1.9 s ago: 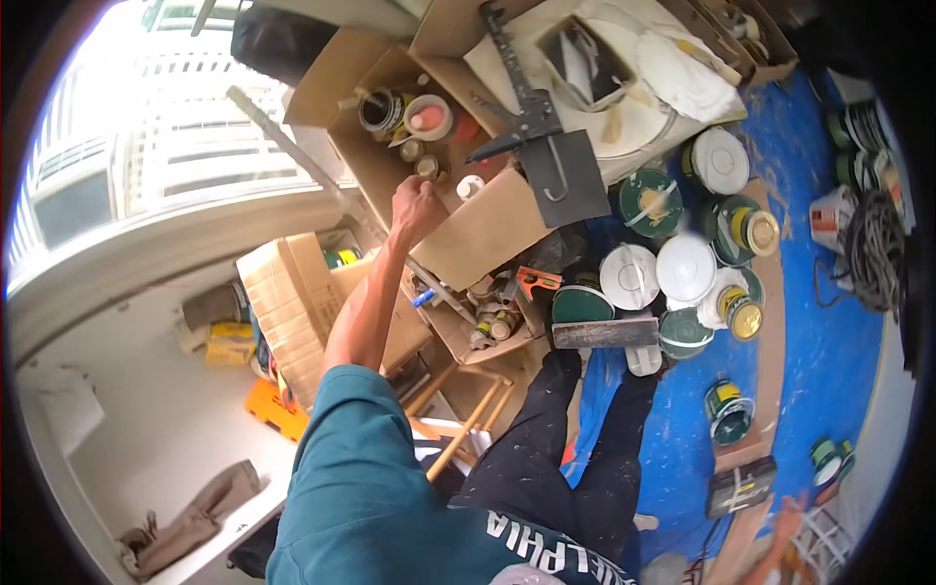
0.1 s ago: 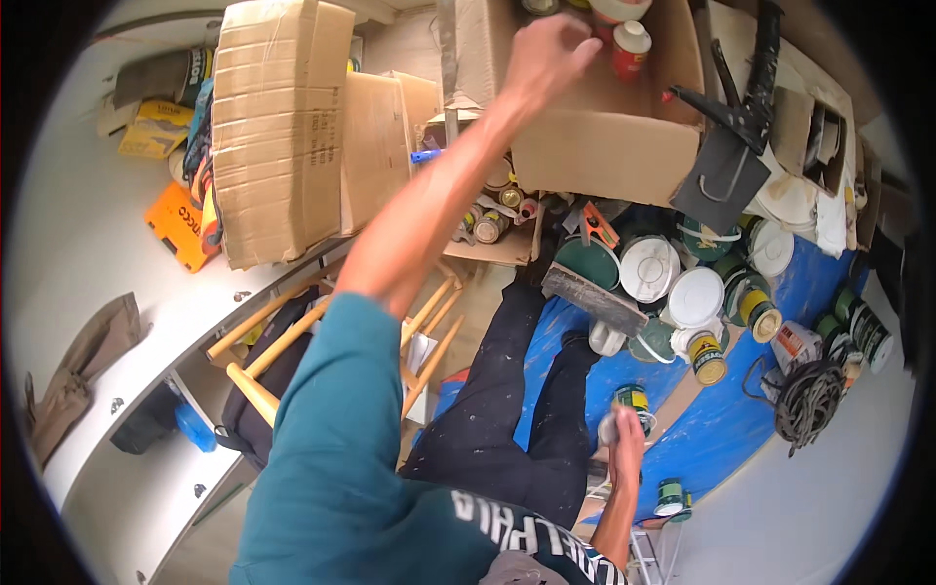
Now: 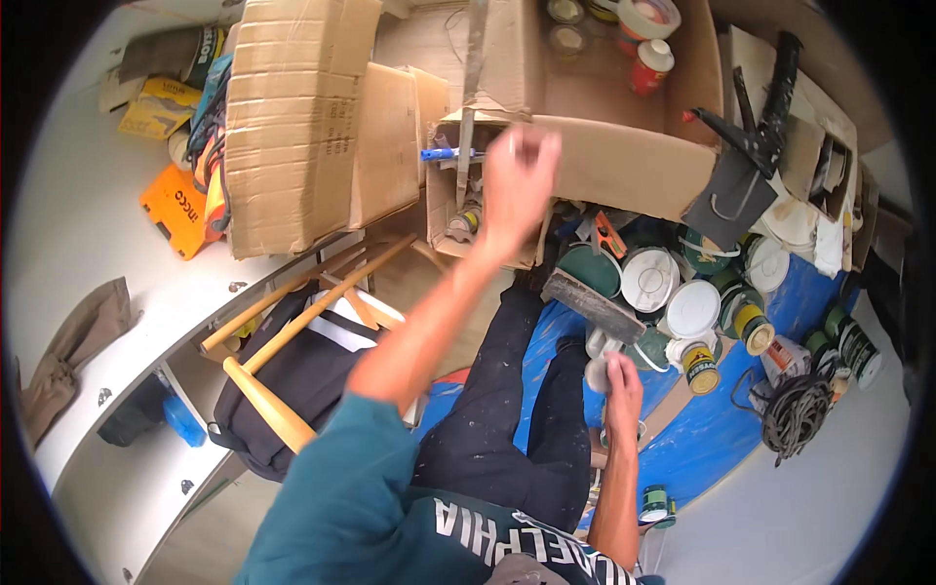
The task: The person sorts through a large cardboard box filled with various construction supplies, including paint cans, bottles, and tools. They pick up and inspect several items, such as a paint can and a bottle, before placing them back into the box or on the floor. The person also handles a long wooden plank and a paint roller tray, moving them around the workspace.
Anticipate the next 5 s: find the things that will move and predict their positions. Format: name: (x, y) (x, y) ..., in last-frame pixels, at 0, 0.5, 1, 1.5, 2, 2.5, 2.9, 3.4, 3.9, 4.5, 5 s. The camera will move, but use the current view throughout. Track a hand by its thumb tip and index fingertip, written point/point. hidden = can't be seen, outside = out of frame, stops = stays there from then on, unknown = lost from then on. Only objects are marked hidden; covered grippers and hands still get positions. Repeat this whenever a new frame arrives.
large green and yellow paint can: hidden (485, 176) (491, 179) (471, 208) (505, 262) (568, 358) (591, 86) (583, 92) (609, 54) (607, 43) (607, 43)
small round metal lid: hidden (484, 364) (482, 372) (499, 368) (514, 378) (517, 375) (504, 356) (498, 345) (503, 339) (491, 341) hidden
left hand: (565, 144)/(556, 149) (496, 351)/(494, 350) (498, 363)/(490, 356) (514, 359)/(505, 354) (526, 369)/(520, 366) (533, 369)/(526, 364) (520, 349)/(514, 347) (513, 337)/(507, 335) (517, 330)/(509, 324) (498, 329)/(502, 324) (471, 238)/(465, 242)
right hand: (612, 363)/(604, 358) (489, 248)/(502, 228) (500, 198)/(497, 157) (486, 215)/(507, 167) (543, 252)/(545, 251) (581, 386)/(622, 320) (621, 156)/(655, 30) (594, 117)/(590, 61) (627, 54)/(610, 24) (487, 255)/(473, 236) (499, 238)/(487, 225)

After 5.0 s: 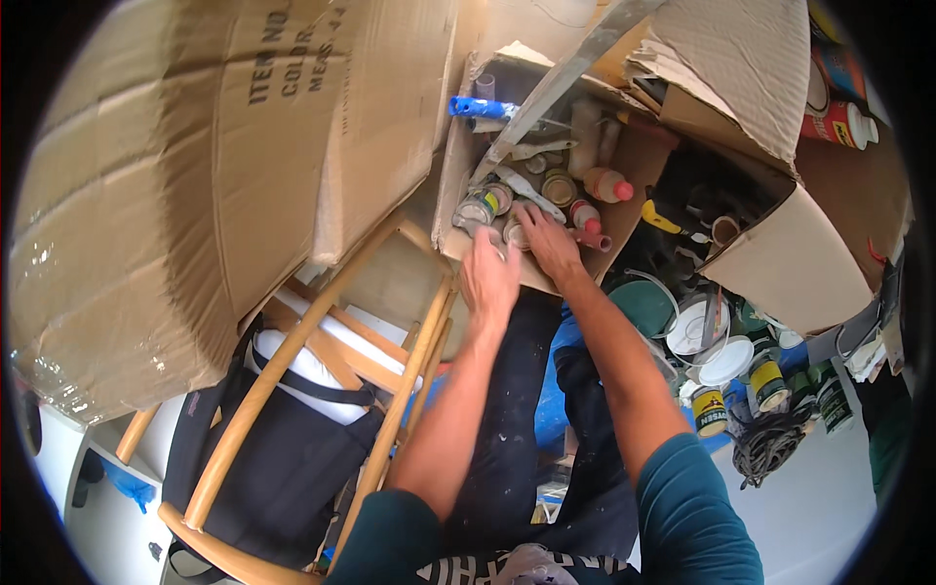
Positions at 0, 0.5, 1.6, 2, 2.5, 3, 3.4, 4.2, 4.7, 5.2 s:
small green paint can with beige lid: (518, 233) (520, 234) (845, 388) (880, 170) (786, 65) hidden hidden (766, 21) stops
small paint can with gray lid: (483, 206) (493, 199) (785, 6) hidden hidden hidden hidden hidden hidden hidden
small paint can with gold lid: hidden hidden (529, 214) (529, 214) (529, 214) (529, 214) (527, 219) (521, 236) hidden hidden
small green and yellow can with gold lid: (557, 189) (557, 189) (557, 189) (557, 189) (557, 189) (555, 182) (524, 163) (671, 431) (689, 499) (637, 508)
left hand: (507, 242)/(495, 244) (492, 219)/(468, 190) unknown
right hand: (530, 234)/(516, 212) (533, 229)/(526, 212) (825, 422)/(882, 394) unknown

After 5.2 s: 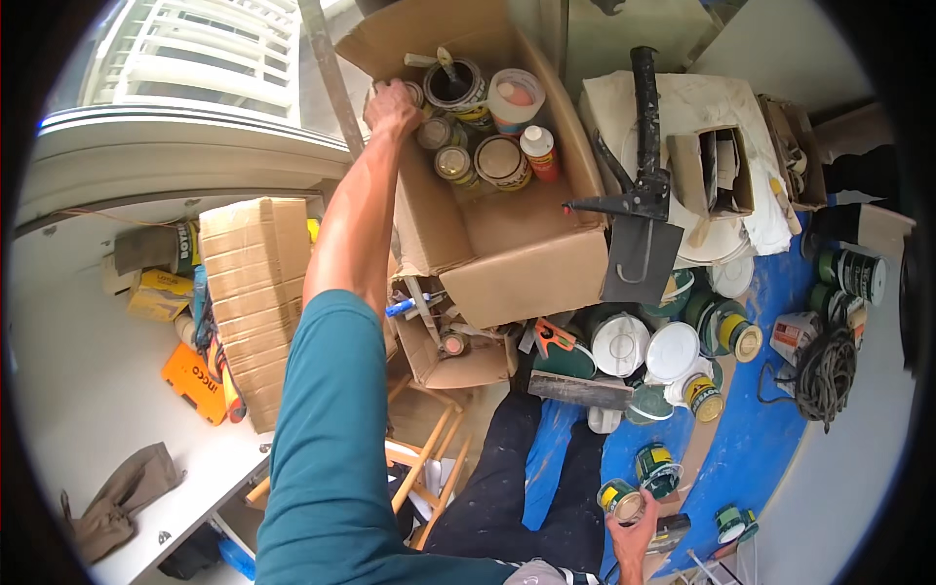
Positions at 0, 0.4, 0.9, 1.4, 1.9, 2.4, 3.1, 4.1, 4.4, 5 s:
small green and yellow can with gold lid: (622, 502) (590, 389) (423, 116) (413, 138) (413, 138) (413, 138) (413, 138) (413, 138) hidden hidden
small paint can with pink lid: (453, 345) (453, 345) (453, 345) (453, 345) (451, 343) (401, 369) (474, 177) hidden hidden hidden
left hand: (414, 112)/(399, 90) (453, 185)/(427, 173) (455, 420)/(459, 423) (461, 365)/(454, 369) (461, 349)/(450, 339) (406, 404)/(416, 393) (554, 422)/(561, 426) (558, 411)/(567, 417) (552, 405)/(566, 411) (550, 414)/(560, 419)
right hand: (614, 519)/(645, 493) (579, 412)/(621, 370) (423, 134)/(431, 97) (450, 383)/(443, 369) (481, 354)/(477, 339) (427, 391)/(406, 346) (484, 186)/(490, 144) (480, 216)/(466, 199) (449, 216)/(447, 196) (500, 318)/(502, 313)

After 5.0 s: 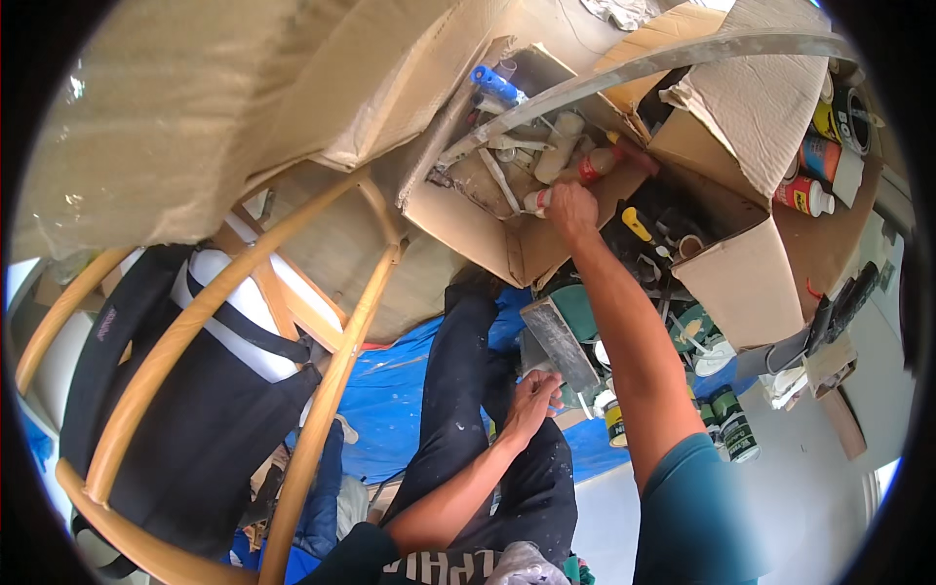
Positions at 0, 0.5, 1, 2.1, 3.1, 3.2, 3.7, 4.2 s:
white plastic bottle with red label: (543, 202) (549, 258) (561, 356) (526, 365) (536, 378) (534, 380) (528, 386) (499, 388)
beige plastic bottle with red label: (595, 164) (595, 164) (595, 164) (562, 178) (589, 344) (595, 347) (593, 367) (580, 419)
left hand: (556, 375)/(557, 384) (534, 347)/(548, 343) (513, 334)/(536, 326) (513, 330)/(528, 338) (533, 348)/(541, 349) (534, 350)/(539, 350) (536, 357)/(533, 358) (515, 362)/(512, 371)
right hand: (556, 206)/(559, 201) (573, 319)/(586, 311) (602, 384)/(604, 367) (571, 186)/(589, 155) (626, 351)/(581, 347) (630, 352)/(586, 346) (634, 361)/(600, 354) (610, 418)/(591, 408)

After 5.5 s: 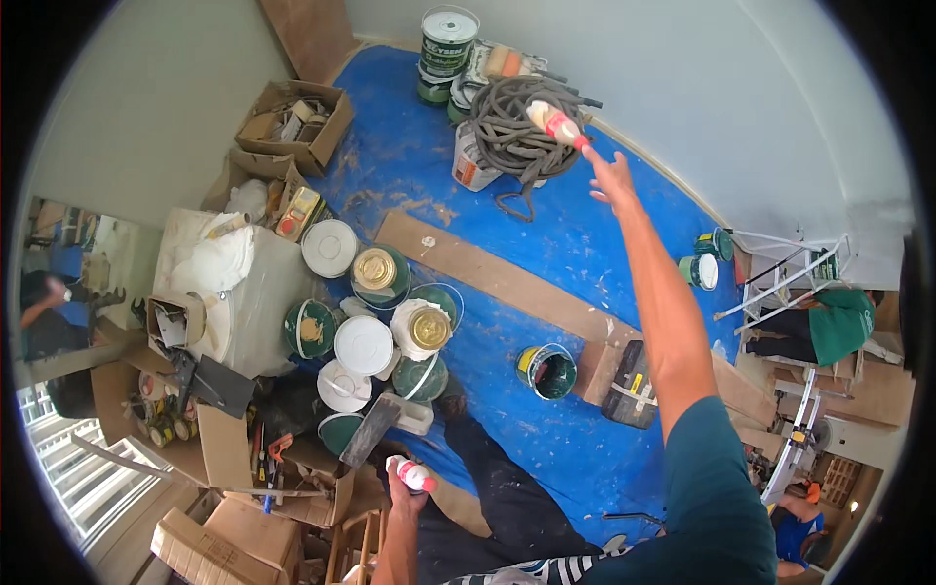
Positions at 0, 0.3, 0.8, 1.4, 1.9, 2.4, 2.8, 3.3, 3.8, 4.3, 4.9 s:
white plastic bottle with red label: (411, 474) (405, 444) (334, 424) (169, 453) (161, 430) (169, 420) (170, 435) (170, 435) hidden hidden hidden
beige plastic bottle with red label: (557, 124) (476, 115) (476, 115) (476, 115) hidden hidden hidden hidden hidden hidden hidden
small round metal lid: hidden hidden (352, 449) (371, 525) (368, 536) (353, 539) (346, 537) hidden hidden hidden hidden
white-handled paintbrush: (321, 465) (321, 465) (321, 465) (321, 465) (321, 465) (321, 465) (321, 465) (321, 465) (336, 463) (338, 476) (334, 499)
worn beige paintbrush: (298, 468) (298, 468) (298, 468) (298, 468) (298, 468) (298, 468) (298, 468) (298, 468) (298, 468) (307, 471) (333, 503)
left hand: (389, 459)/(406, 460) (383, 441)/(398, 434) (314, 431)/(331, 417) (342, 518)/(363, 505) (349, 532)/(355, 518) (339, 535)/(344, 521) (335, 534)/(337, 521) (319, 482)/(326, 479) (328, 462)/(338, 460) (331, 478)/(333, 473) (324, 487)/(332, 486)
right hand: (588, 154)/(605, 157) (466, 392)/(455, 365) (351, 434)/(343, 407) (172, 446)/(168, 426) (166, 424)/(155, 418) (166, 412)/(163, 410) (170, 437)/(164, 430) (306, 538)/(305, 535) (306, 492)/(302, 487) (309, 464)/(308, 463) (270, 506)/(256, 503)

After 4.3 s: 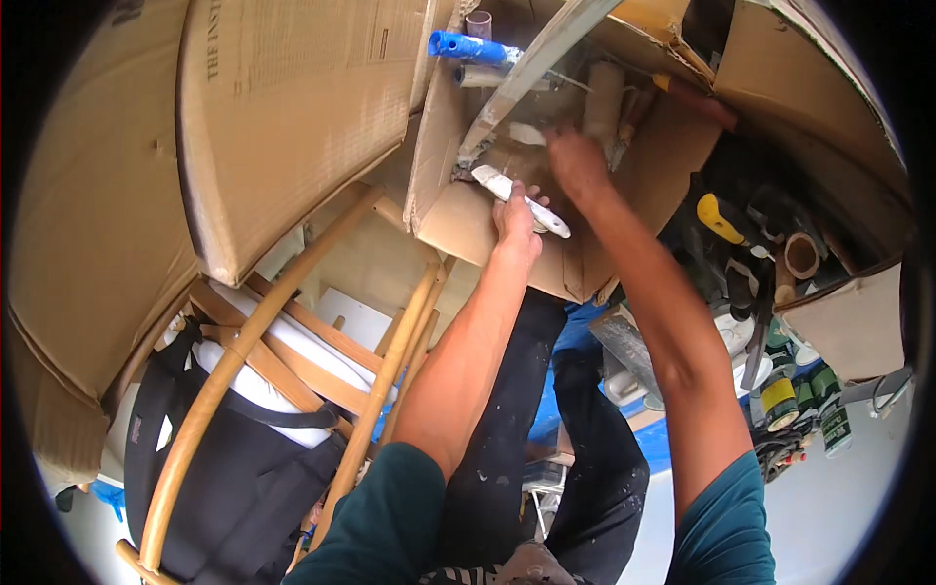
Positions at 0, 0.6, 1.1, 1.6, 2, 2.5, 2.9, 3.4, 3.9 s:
white-handled paintbrush: (519, 200) (570, 353) (560, 314) (540, 304) (526, 307) (557, 304) (535, 311) (560, 314) (554, 314)
worn beige paintbrush: (532, 135) (554, 339) (548, 305) (526, 299) (508, 303) (548, 293) (524, 302) (554, 300) (549, 305)
blue-handled paint roller: (472, 50) (467, 50) (465, 142) (462, 117) stops
red-handled paint roller: (696, 101) (696, 101) (696, 101) (696, 101) (696, 101) (615, 155) (602, 146) (581, 337) (592, 357)
long gray metal strip: (526, 70) (526, 70) (681, 21) (604, 37) stops
short pinkish tube: (478, 25) (478, 25) (468, 113) (429, 97) stops
left hand: (511, 181)/(518, 181) (604, 336)/(599, 345) (567, 281)/(571, 293) (536, 271)/(548, 272) (528, 273)/(538, 289) (556, 268)/(562, 288) (542, 273)/(549, 288) (586, 290)/(603, 299) (595, 312)/(601, 316)
right hand: (553, 147)/(550, 137) (495, 82)/(504, 28) (488, 143)/(474, 121) (566, 206)/(563, 188) (560, 115)/(564, 115) (605, 169)/(623, 152) (585, 161)/(601, 159) (605, 275)/(619, 270) (615, 118)/(617, 103)

